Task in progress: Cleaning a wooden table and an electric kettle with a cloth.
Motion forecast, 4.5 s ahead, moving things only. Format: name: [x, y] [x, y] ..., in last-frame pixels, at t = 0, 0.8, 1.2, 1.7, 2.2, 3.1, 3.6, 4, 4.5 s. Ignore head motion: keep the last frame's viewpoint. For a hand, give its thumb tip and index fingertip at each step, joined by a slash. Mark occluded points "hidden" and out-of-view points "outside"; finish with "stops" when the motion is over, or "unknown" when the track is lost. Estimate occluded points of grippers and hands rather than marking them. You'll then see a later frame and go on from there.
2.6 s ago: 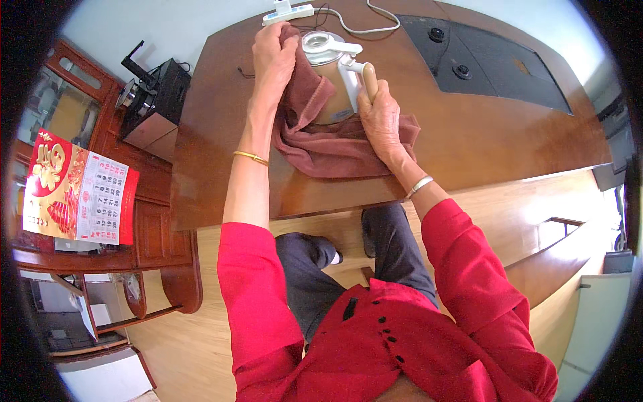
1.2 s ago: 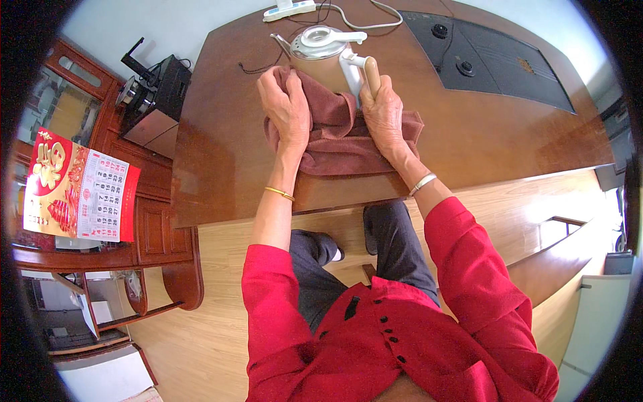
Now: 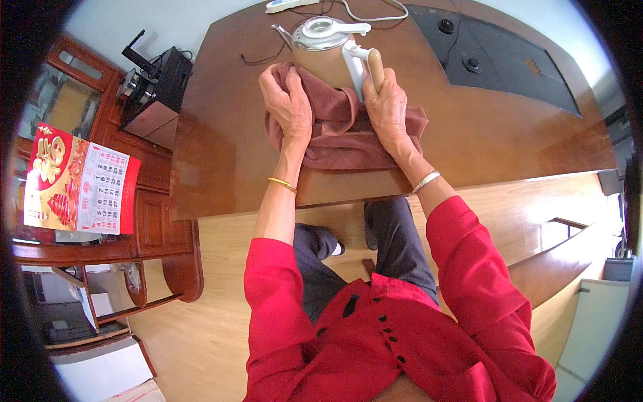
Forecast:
reddish-brown cloth: [334, 125] [333, 126] [319, 119] [330, 117] [304, 98] [324, 120] [316, 124] stops
left hand: [292, 68]/[281, 65] [291, 70]/[281, 67] [248, 67]/[256, 65] [300, 43]/[285, 38] [259, 6]/[252, 7] [281, 57]/[277, 54] [295, 38]/[258, 33] [287, 66]/[269, 57] [277, 27]/[288, 27]

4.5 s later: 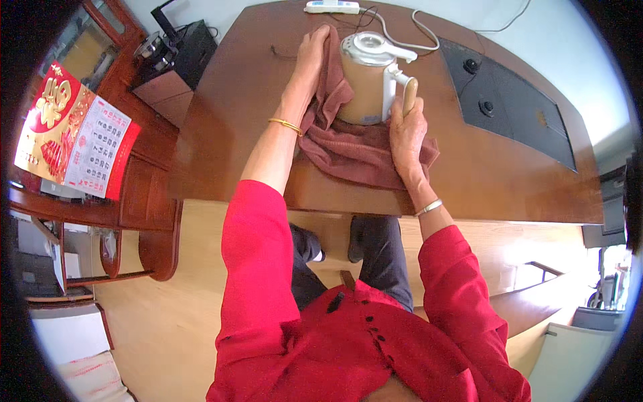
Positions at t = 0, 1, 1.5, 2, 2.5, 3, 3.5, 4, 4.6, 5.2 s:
gold electric kettle: [366, 82] [369, 87] [377, 87] [373, 95] [369, 103] [372, 102] [373, 100] [371, 97] [349, 69] [327, 48]
reddish-brown cloth: [335, 133] [329, 133] [343, 137] [342, 158] [342, 162] [352, 173] [348, 169] [336, 165] [338, 161] [338, 151]
left hand: [322, 29]/[331, 32] [291, 45]/[288, 39] [326, 50]/[342, 57] [335, 112]/[320, 99] [325, 101]/[312, 92] [341, 128]/[327, 120] [330, 104]/[319, 91] [311, 93]/[298, 83] [305, 91]/[296, 83] [294, 74]/[295, 67]
right hand: [396, 100]/[405, 104] [404, 97]/[411, 100] [414, 96]/[418, 94] [414, 102]/[420, 102] [385, 137]/[397, 145] [381, 133]/[393, 135] [375, 136]/[390, 132] [374, 123]/[382, 119] [371, 81]/[375, 89] [365, 49]/[372, 63]

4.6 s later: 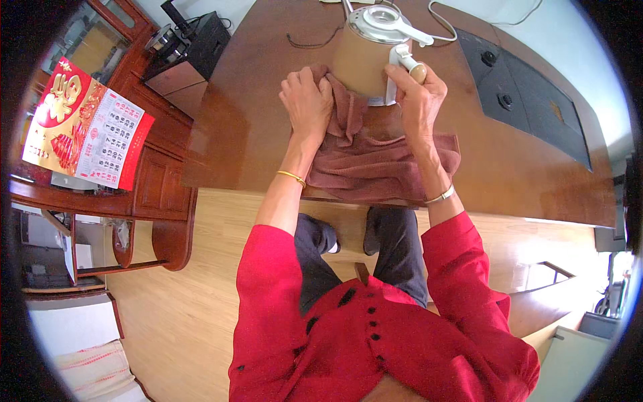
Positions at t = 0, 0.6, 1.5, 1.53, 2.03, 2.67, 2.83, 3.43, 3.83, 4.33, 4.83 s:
gold electric kettle: [369, 56] [347, 34] [314, 59] [317, 58] [347, 52] [374, 77] [375, 73] [371, 60] [386, 55] [388, 52] [374, 52]
reddish-brown cloth: [357, 151] [358, 140] [371, 157] [372, 157] [373, 153] [375, 160] [373, 159] [373, 150] [376, 146] [378, 146] [374, 150]
left hand: [323, 79]/[314, 71] [312, 62]/[313, 55] [331, 79]/[350, 69] [335, 78]/[352, 66] [325, 68]/[345, 54] [320, 66]/[343, 58] [326, 65]/[348, 58] [324, 64]/[345, 54] [334, 62]/[360, 56] [341, 64]/[366, 61] [334, 64]/[361, 59]
right hand: [391, 68]/[396, 77] [386, 35]/[393, 49] [358, 58]/[367, 68] [361, 56]/[370, 65] [383, 58]/[390, 68] [416, 97]/[424, 103] [418, 93]/[422, 99] [407, 81]/[410, 85] [417, 74]/[420, 77] [417, 64]/[421, 70] [388, 69]/[394, 76]

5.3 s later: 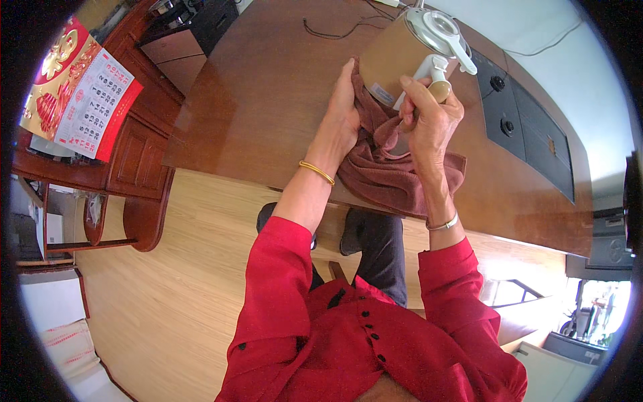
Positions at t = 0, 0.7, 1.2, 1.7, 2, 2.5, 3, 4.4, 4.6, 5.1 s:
gold electric kettle: [407, 57] [406, 59] [412, 61] [407, 64] [411, 52] [404, 44] [430, 75] [430, 59] [426, 59] [428, 45]
reddish-brown cloth: [379, 154] [378, 154] [381, 156] [383, 157] [388, 153] [390, 151] [382, 149] [387, 140] [386, 139] [380, 138]
left hand: [355, 58]/[383, 59] [354, 60]/[381, 61] [358, 60]/[380, 59] [347, 53]/[380, 51] [361, 54]/[391, 55] [359, 62]/[383, 59] [337, 58]/[368, 58] [347, 58]/[366, 60] stops
right hand: [409, 78]/[412, 87] [404, 82]/[407, 90] [433, 85]/[436, 96] [441, 96]/[440, 107] [444, 83]/[442, 90] [440, 74]/[441, 80] [460, 108]/[459, 114] [443, 71]/[446, 78] [442, 69]/[443, 76] [442, 53]/[444, 59]

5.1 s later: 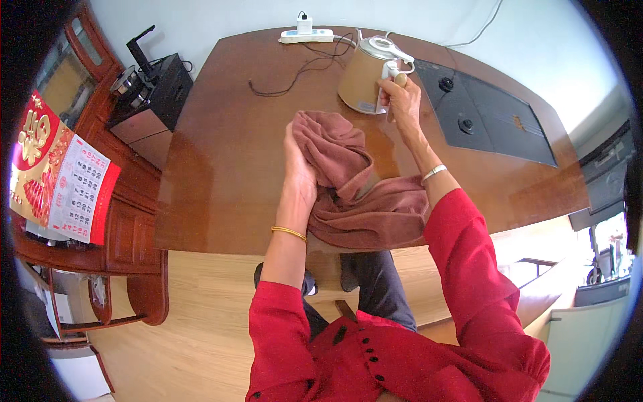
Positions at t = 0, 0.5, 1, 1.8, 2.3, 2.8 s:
reddish-brown cloth: [344, 183] [345, 183] [333, 187] stops
thin black cable: [299, 72] [299, 72] [299, 72] [314, 44] [313, 47] [292, 61]
left hand: [292, 119]/[314, 115] [284, 121]/[305, 116] [287, 99]/[280, 100] [295, 27]/[298, 29] [306, 19]/[311, 20] [282, 70]/[286, 70]
right hand: [383, 80]/[386, 86] [413, 85]/[413, 83] [412, 130]/[414, 118] stops

